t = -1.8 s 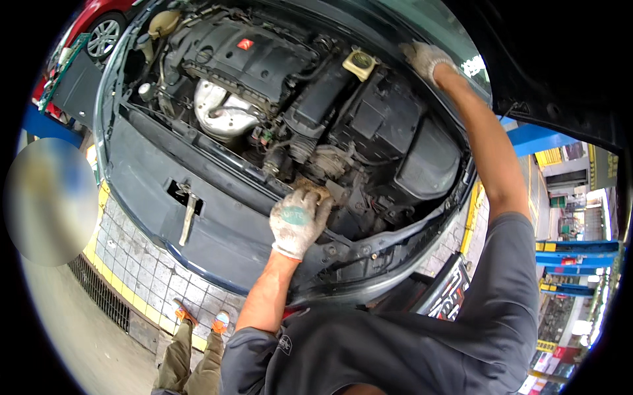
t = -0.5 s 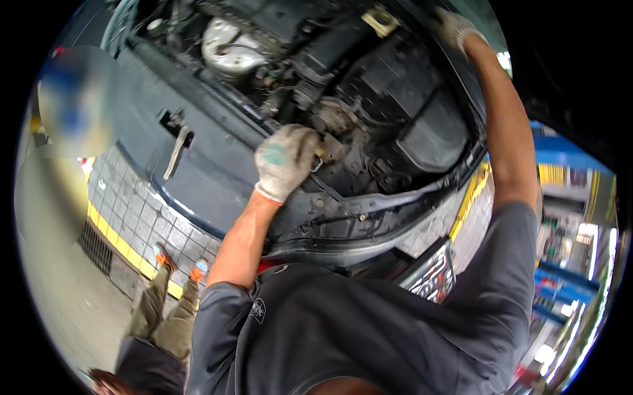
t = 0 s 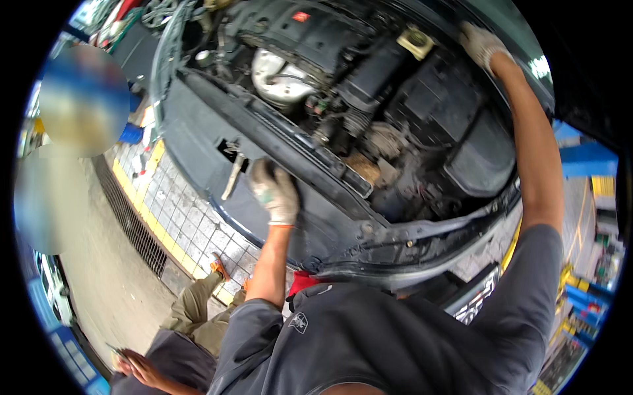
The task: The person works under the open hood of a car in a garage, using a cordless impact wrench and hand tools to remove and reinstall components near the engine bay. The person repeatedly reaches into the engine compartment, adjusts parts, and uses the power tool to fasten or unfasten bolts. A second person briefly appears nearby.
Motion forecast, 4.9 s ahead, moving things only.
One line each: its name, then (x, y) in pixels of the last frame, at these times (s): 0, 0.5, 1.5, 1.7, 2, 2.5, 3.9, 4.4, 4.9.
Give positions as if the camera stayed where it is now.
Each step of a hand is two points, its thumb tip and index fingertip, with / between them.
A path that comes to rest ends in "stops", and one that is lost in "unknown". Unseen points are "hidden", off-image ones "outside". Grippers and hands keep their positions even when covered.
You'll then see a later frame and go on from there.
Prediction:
left hand: (277, 171)/(263, 160) (298, 161)/(284, 152) stops
right hand: (457, 35)/(460, 28) (477, 30)/(479, 26) (471, 29)/(471, 25) (472, 31)/(473, 29) (471, 33)/(473, 31) (465, 34)/(471, 32) (473, 32)/(474, 27) (466, 29)/(470, 28) (470, 32)/(473, 32)

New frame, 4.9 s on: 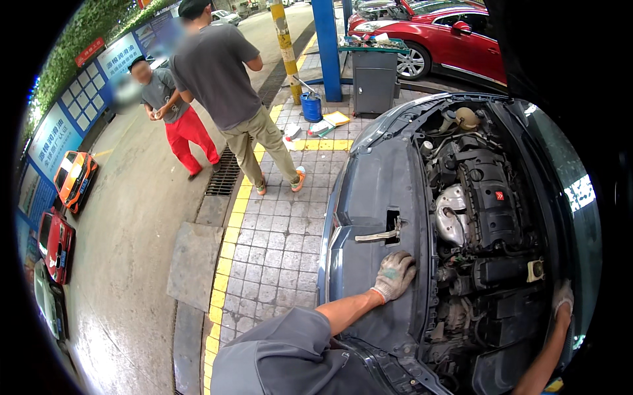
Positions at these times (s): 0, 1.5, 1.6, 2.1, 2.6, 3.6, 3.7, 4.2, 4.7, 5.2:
black cordless impact wrench: hidden outside outside outside hidden (557, 332) (558, 326) (566, 327) stops
left hand: (412, 270)/(411, 260) (399, 232)/(398, 224) (409, 216)/(406, 206) (466, 321)/(476, 304) (457, 327)/(468, 311) (428, 360)/(431, 351) (427, 361)/(431, 351) (424, 365)/(431, 355) stops
right hand: (562, 283)/(563, 284) outside outside outside unknown

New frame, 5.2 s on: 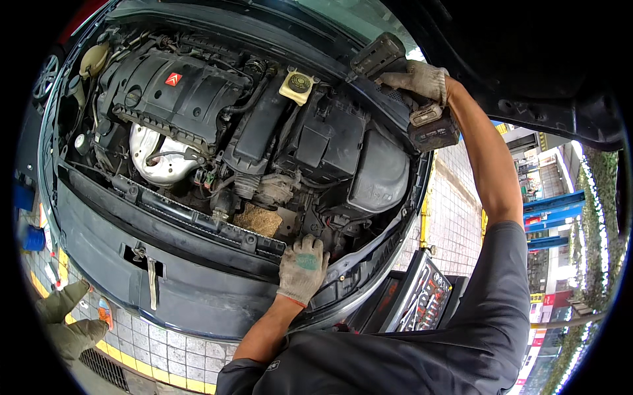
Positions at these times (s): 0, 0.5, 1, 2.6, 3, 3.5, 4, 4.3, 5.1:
black cordless impact wrench: (405, 91) (405, 89) (407, 87) (426, 74) (427, 77) (421, 79) stops
long socket bit: (349, 78) (348, 77) (347, 79) (366, 75) (365, 73) (360, 76) stops
left hand: (326, 258)/(317, 247) (327, 258)/(318, 248) (328, 256)/(318, 250) (346, 271)/(338, 256) (343, 273)/(339, 255) stops
right hand: (379, 81)/(382, 82) (378, 80)/(382, 81) (379, 78)/(382, 79) (409, 61)/(408, 62) (410, 67)/(408, 62) (405, 70)/(403, 66) (405, 68)/(404, 66) (405, 70)/(405, 68) (405, 77)/(402, 69)

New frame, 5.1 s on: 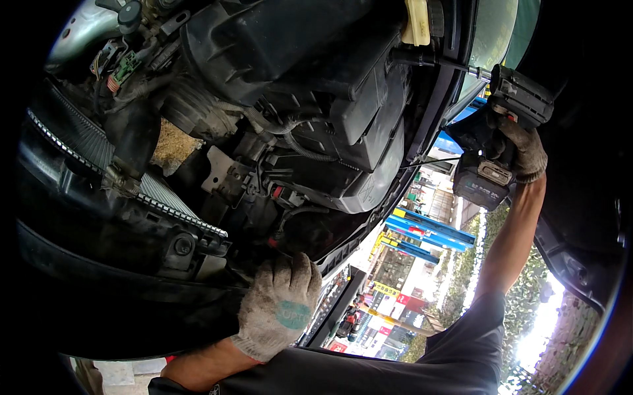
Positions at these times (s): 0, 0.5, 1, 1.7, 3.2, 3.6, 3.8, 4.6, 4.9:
black cordless impact wrench: (503, 135) (504, 133) (505, 133) (500, 131) (476, 178) (475, 184) stops
long socket bit: (445, 62) (447, 63) (448, 62) (450, 63) (480, 94) (485, 108) (480, 100) stops
left hand: (302, 296)/(301, 266) (302, 294)/(302, 265) (301, 293)/(303, 264) (301, 284)/(297, 262) (400, 62)/(402, 25) (380, 45)/(374, 17) (380, 48)/(371, 19) (387, 53)/(384, 19) (393, 53)/(384, 16)
right hand: (503, 124)/(495, 106) (500, 128)/(495, 105) (500, 127)/(495, 105) (495, 125)/(490, 107) (490, 110)/(478, 110) (495, 117)/(485, 115) (493, 109)/(481, 108) (494, 117)/(482, 105) (492, 114)/(481, 103)

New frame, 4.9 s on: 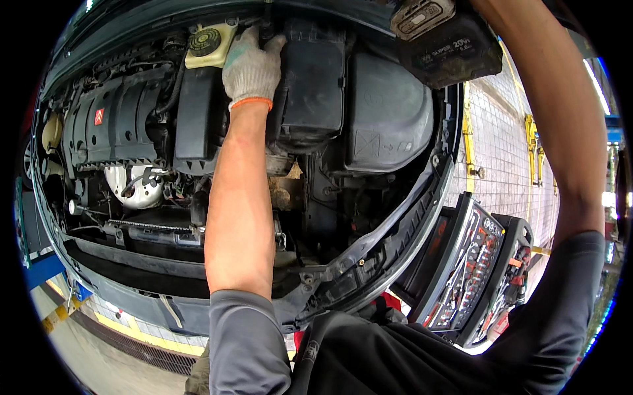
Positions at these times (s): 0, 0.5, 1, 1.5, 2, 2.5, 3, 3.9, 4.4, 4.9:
black cordless impact wrench: (445, 38) (446, 37) (423, 72) (433, 70) (436, 56) (479, 128) (483, 189) (483, 254) (439, 279) (470, 273)
long socket bit: (268, 15) (270, 4) hidden hidden hidden hidden (419, 108) (440, 193) (366, 197) (293, 201)
left hand: (283, 34)/(253, 27) (281, 38)/(254, 29) (257, 36)/(248, 21) (265, 35)/(246, 22) outside (250, 12)/(235, 4) (257, 38)/(241, 36) (307, 82)/(282, 53) (389, 278)/(398, 243) (304, 209)/(292, 192)
right hand: outside outside (321, 8)/(330, 7) (309, 8)/(311, 5) (341, 5)/(333, 2) (423, 54)/(400, 38) (477, 180)/(464, 158) (474, 252)/(470, 233) (427, 299)/(422, 278) (474, 259)/(474, 251)

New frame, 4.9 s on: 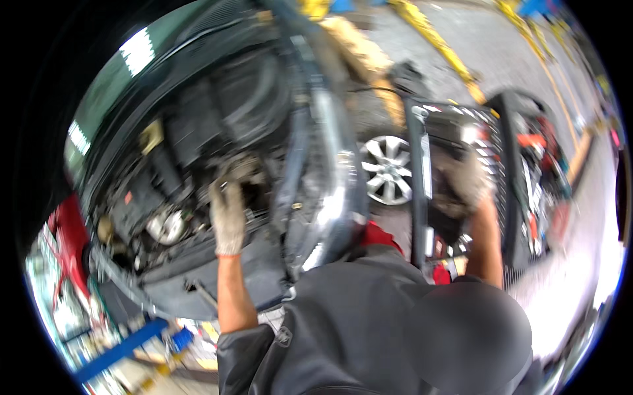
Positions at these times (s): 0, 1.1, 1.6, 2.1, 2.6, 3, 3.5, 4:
long socket bit: (224, 186) (208, 111) (163, 86) (165, 92) (161, 100) (160, 104) hidden hidden
left hand: (228, 187)/(226, 181) (218, 128)/(208, 117) (192, 110)/(177, 115) (187, 107)/(179, 110) stops
right hand: (437, 155)/(445, 148) (205, 123)/(209, 108) (161, 74)/(169, 70) (155, 83)/(162, 75) (149, 102)/(153, 83) (151, 107)/(156, 95) (151, 99)/(153, 85) (153, 102)/(156, 91)

